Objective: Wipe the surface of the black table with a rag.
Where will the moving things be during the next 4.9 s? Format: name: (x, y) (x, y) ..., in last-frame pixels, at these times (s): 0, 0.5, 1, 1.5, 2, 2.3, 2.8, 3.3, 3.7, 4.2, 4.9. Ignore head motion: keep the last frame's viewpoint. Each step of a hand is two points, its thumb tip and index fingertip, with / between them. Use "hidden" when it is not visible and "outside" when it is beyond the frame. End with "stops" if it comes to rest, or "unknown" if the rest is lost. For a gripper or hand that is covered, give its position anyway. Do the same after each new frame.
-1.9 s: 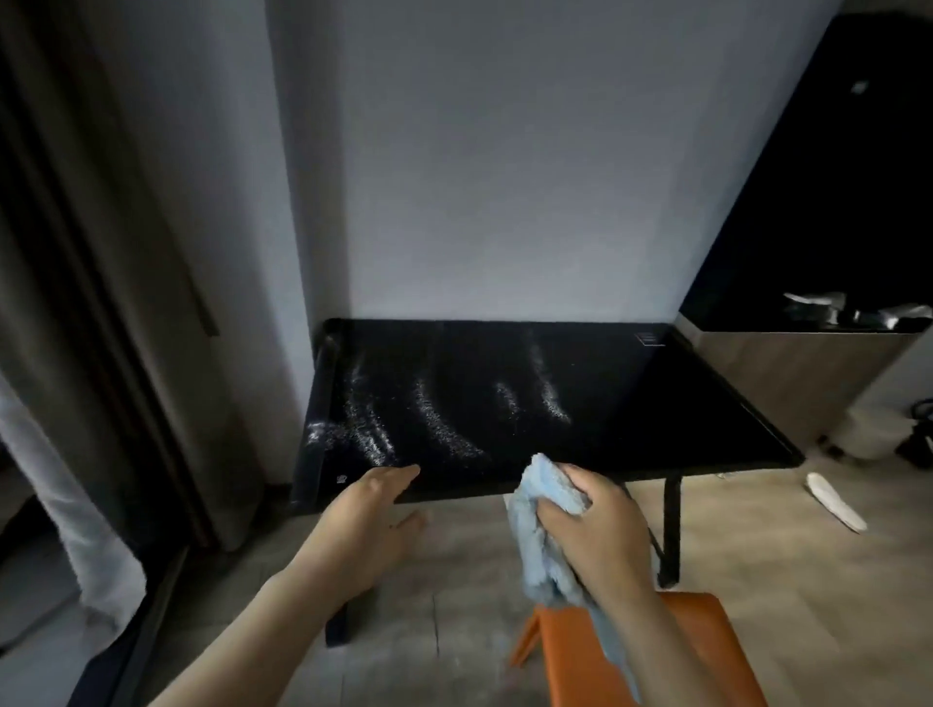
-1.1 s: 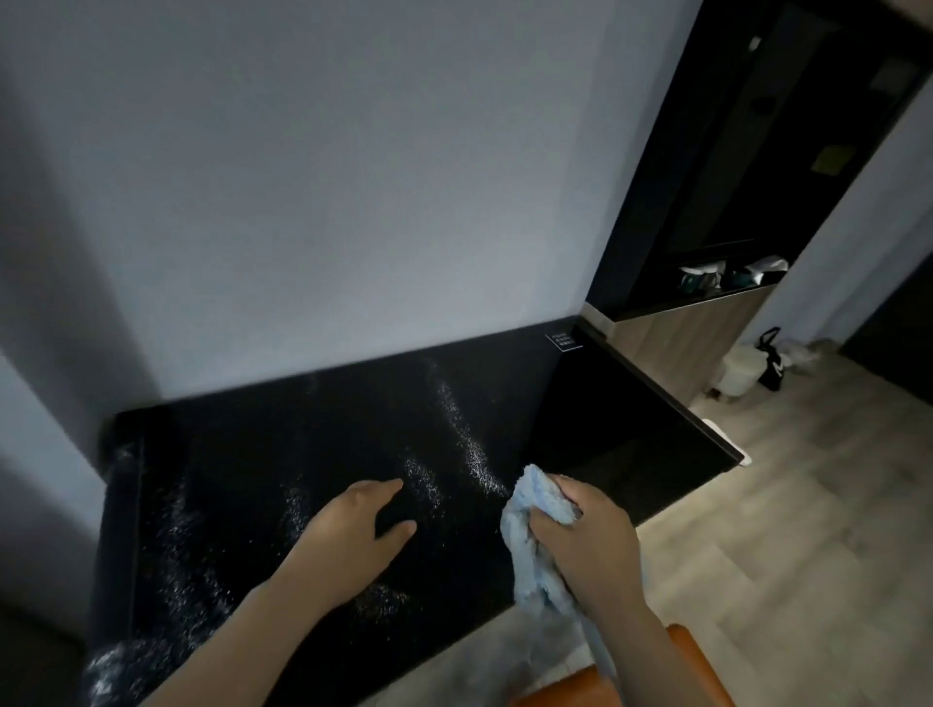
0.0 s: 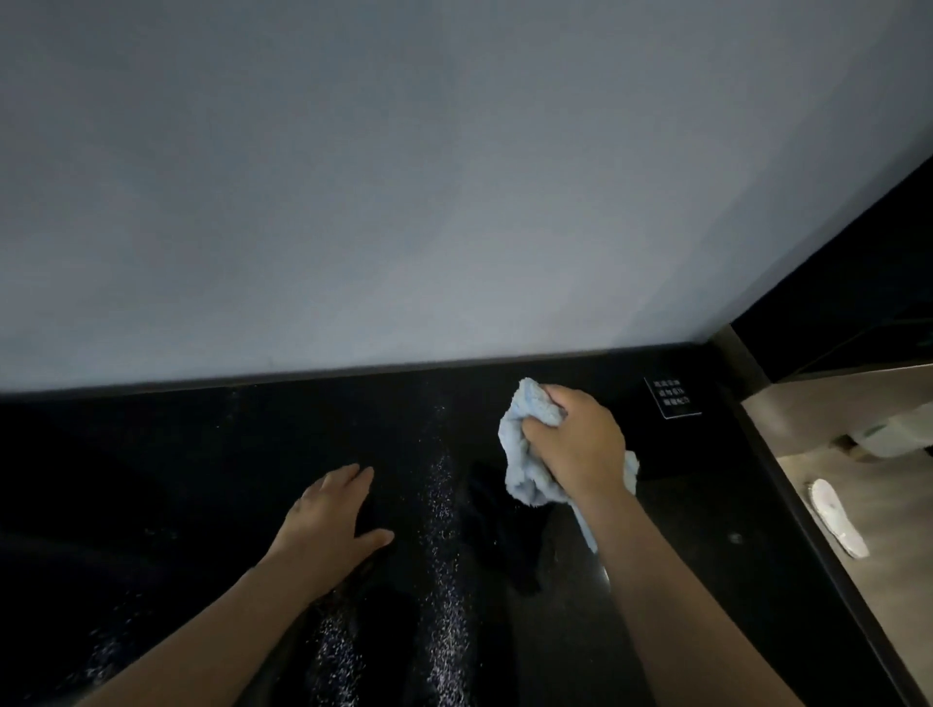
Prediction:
light blue rag: (528, 449) (498, 388) (492, 405) (503, 444) (513, 494) (520, 529) (537, 589) (567, 678) outside outside outside
left hand: (397, 527)/(371, 453) (423, 549)/(398, 448) (423, 550)/(397, 449) (423, 549)/(398, 448) (422, 550)/(400, 448) (431, 558)/(405, 457) outside/(425, 564) outside/(427, 564) outside/(429, 568) outside/(430, 569) (439, 694)/(419, 562)
right hand: (543, 417)/(533, 428) (502, 366)/(501, 370) (486, 379)/(495, 365) (496, 421)/(507, 401) (509, 470)/(521, 444) (517, 505)/(531, 477) (537, 563)/(551, 531) (567, 652)/(581, 615) outside/(614, 686) outside outside/(592, 687)

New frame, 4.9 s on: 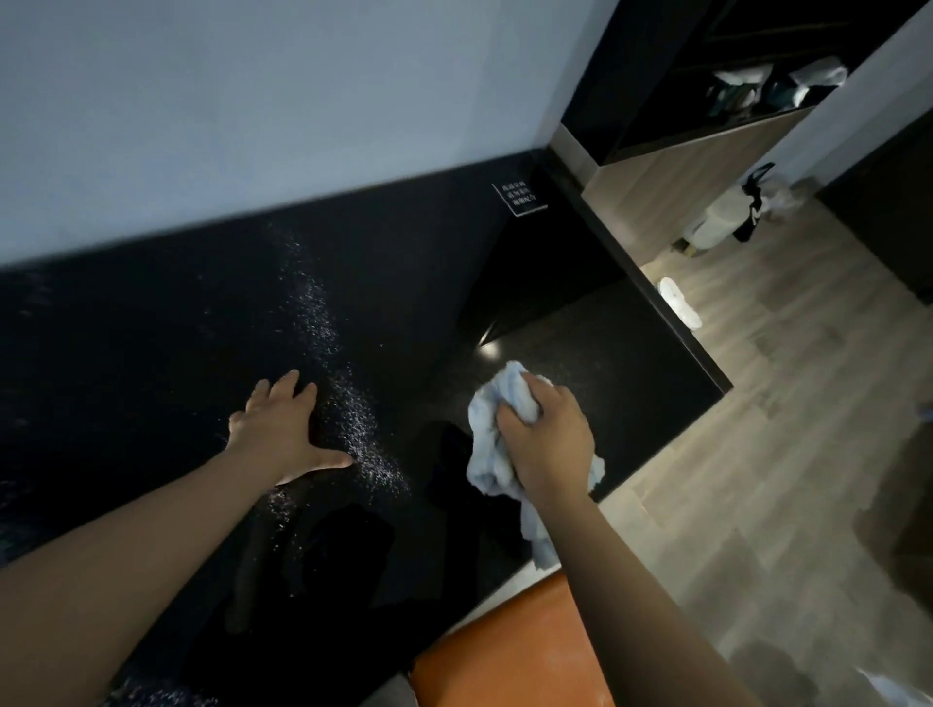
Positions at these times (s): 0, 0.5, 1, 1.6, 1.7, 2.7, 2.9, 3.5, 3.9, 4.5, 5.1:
light blue rag: (501, 440) (358, 266) (311, 224) (309, 241) (311, 250) (348, 321) (356, 338) (372, 386) (390, 422) (425, 496) (464, 587)
left hand: (356, 458)/(311, 377) (289, 396)/(227, 317) (290, 398)/(223, 322) (289, 398)/(222, 319) (289, 398)/(224, 319) (290, 401)/(226, 320) (288, 402)/(226, 320) (328, 495)/(275, 399) (319, 548)/(278, 420) stops
right hand: (480, 405)/(470, 395) (358, 230)/(359, 235) (306, 193)/(310, 199) (286, 215)/(308, 201) (291, 221)/(310, 204) (328, 296)/(346, 275) (336, 310)/(355, 289) (356, 359)/(376, 334) (377, 393)/(399, 362) (413, 470)/(433, 437) (455, 559)/(473, 522)

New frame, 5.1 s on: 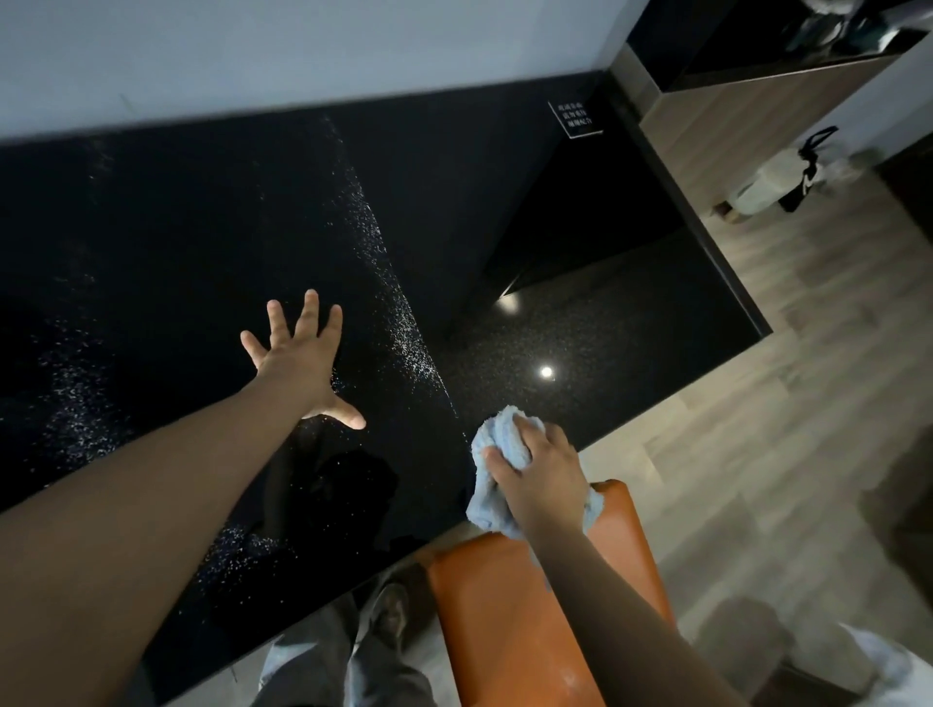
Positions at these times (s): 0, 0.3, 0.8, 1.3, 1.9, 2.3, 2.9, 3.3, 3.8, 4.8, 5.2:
light blue rag: (499, 475) (515, 512) (509, 432) (410, 232) (332, 114) (319, 132) (333, 159) (338, 184) (351, 215) (375, 283) (381, 310)
left hand: (367, 431)/(336, 307) (367, 431)/(336, 307) (368, 429)/(335, 305) (302, 327)/(258, 251) (287, 285)/(210, 214) (288, 286)/(208, 213) (289, 286)/(210, 211) (289, 289)/(213, 215) (289, 290)/(213, 213) (311, 425)/(247, 310) (309, 427)/(248, 310)
right hand: (492, 448)/(510, 420) (516, 484)/(528, 459) (517, 393)/(530, 376) (405, 185)/(415, 167) (310, 75)/(324, 81) (293, 91)/(315, 98) (309, 125)/(323, 120) (319, 150)/(334, 135) (333, 183)/(349, 165) (359, 257)/(376, 234) (367, 283)/(384, 260)

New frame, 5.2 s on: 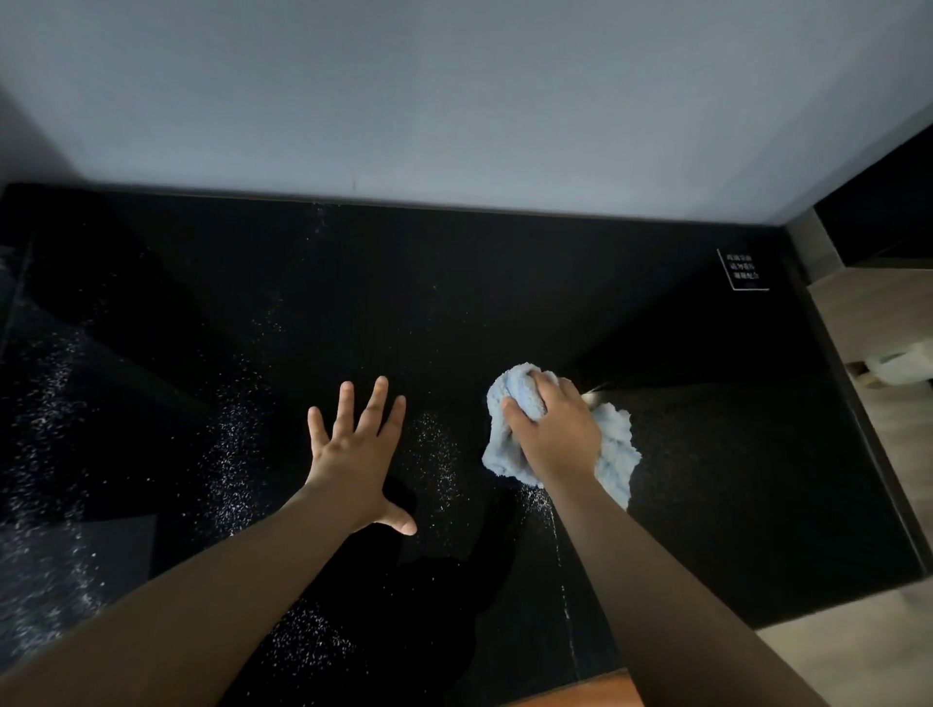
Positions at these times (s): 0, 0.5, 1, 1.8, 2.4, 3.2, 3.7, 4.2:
light blue rag: (513, 426) (519, 506) (529, 577) outside outside (526, 437) (498, 280) (463, 239)
left hand: (417, 531)/(396, 394) (415, 533)/(398, 394) (416, 535)/(400, 395) (411, 674)/(383, 521) (408, 678)/(385, 524) (364, 494)/(334, 400) (386, 402)/(360, 308) (397, 395)/(354, 297)
right hand: (509, 397)/(529, 376) (517, 474)/(539, 445) (526, 546)/(550, 513) (547, 690)/(565, 645) outside/(590, 692) (533, 393)/(542, 370) (496, 240)/(502, 236) (459, 205)/(471, 208)

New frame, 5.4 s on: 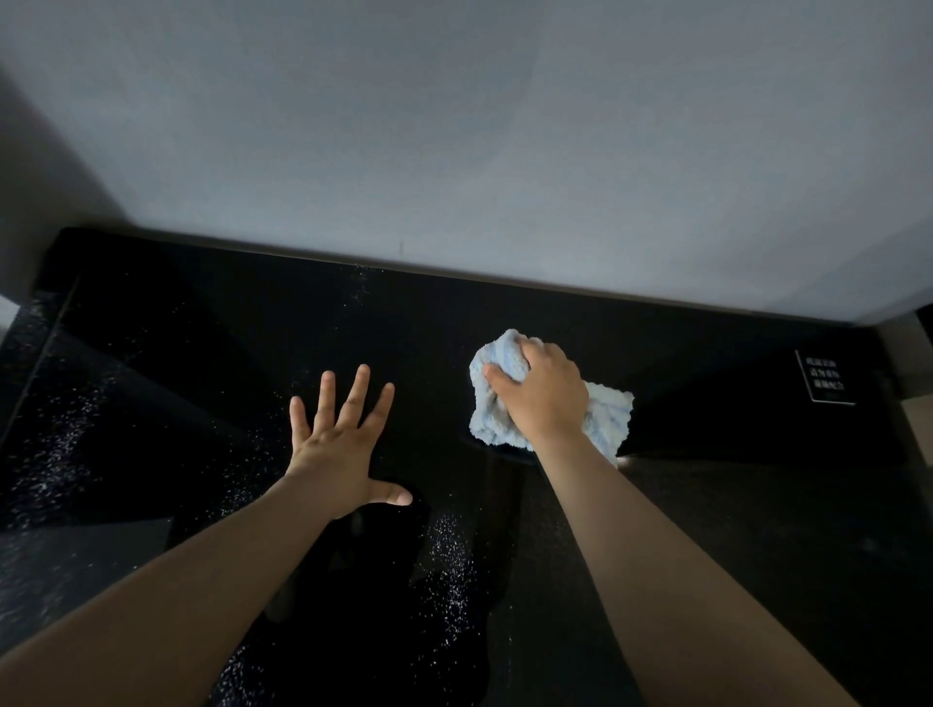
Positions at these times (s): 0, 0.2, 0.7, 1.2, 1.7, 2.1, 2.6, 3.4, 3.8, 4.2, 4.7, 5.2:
light blue rag: (501, 396) (502, 419) (500, 484) (502, 540) (500, 653) outside outside outside (499, 577) (485, 378) (460, 305) (455, 324)
left hand: (415, 499)/(386, 381) (415, 499)/(386, 382) (393, 629)/(380, 485) (383, 699)/(374, 528) (379, 693)/(377, 526) (377, 696)/(377, 528) outside/(354, 603) outside/(315, 594) (319, 585)/(299, 475) (350, 505)/(313, 381) (354, 497)/(315, 371) (353, 497)/(317, 371)
right hand: (491, 361)/(518, 339) (491, 382)/(519, 358) (491, 449)/(520, 420) (491, 509)/(524, 477) (491, 614)/(528, 570) (486, 705)/(526, 656) outside outside (499, 530)/(526, 490) (481, 335)/(504, 307) (452, 274)/(469, 265) (446, 294)/(466, 281)

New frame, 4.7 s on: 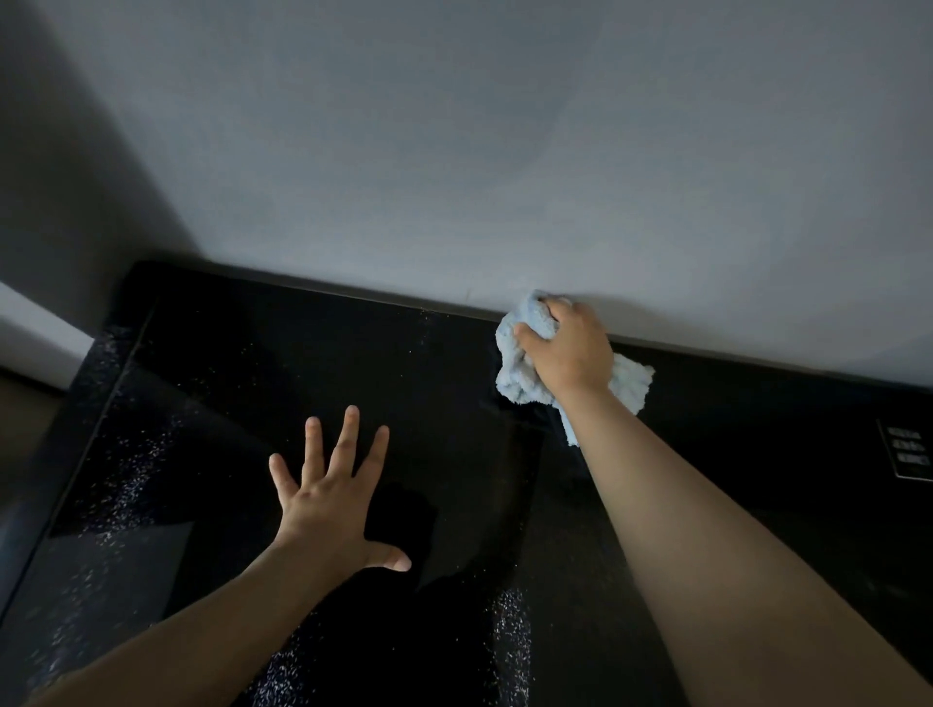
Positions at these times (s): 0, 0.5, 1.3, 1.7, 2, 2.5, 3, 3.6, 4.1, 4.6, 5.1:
light blue rag: (525, 356) (518, 375) (521, 452) (519, 507) (516, 553) (515, 640) outside outside outside outside outside
left hand: (414, 564)/(378, 423) (413, 564)/(379, 422) (413, 569)/(381, 422) (413, 565)/(385, 435) (398, 702)/(384, 528) outside/(384, 575) outside/(385, 573) outside/(377, 688) outside outside outside
right hand: (520, 325)/(536, 314) (512, 344)/(531, 329) (511, 420)/(534, 393) (507, 478)/(532, 449) (506, 520)/(532, 487) (501, 608)/(530, 570) outside/(530, 661) outside outside outside outside

